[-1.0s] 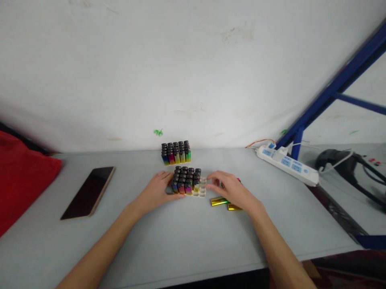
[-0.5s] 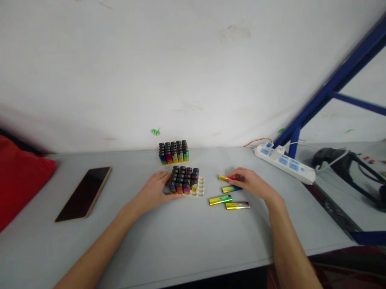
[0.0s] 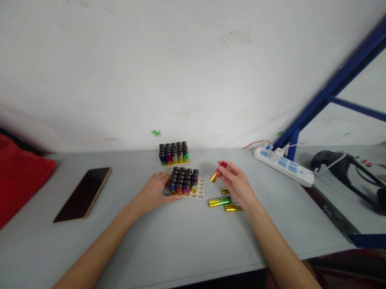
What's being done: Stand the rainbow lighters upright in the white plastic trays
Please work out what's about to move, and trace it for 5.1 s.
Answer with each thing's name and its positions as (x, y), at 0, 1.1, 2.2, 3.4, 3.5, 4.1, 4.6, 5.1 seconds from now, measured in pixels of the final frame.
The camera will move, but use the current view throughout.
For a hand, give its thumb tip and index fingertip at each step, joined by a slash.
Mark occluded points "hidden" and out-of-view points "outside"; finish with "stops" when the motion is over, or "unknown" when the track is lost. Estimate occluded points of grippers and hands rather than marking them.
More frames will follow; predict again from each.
red and gold lighter: (218, 172) (214, 182) (199, 190) (194, 191) stops
blue and gold lighter: (226, 191) (226, 191) (226, 191) (235, 172) (232, 171) (216, 169) (215, 173) (206, 174)
right hand: (219, 167)/(218, 163) (210, 170)/(213, 188) (196, 195)/(194, 190) (232, 174)/(233, 173) (230, 170)/(231, 170) (207, 164)/(215, 176) (207, 171)/(211, 179) (204, 171)/(209, 180)

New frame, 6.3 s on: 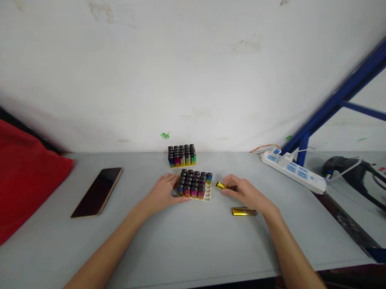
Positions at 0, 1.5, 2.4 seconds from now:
green and gold lighter: (224, 187) (225, 179) (210, 181)
right hand: (221, 190)/(222, 188) (217, 177)/(221, 187) (207, 185)/(210, 183)

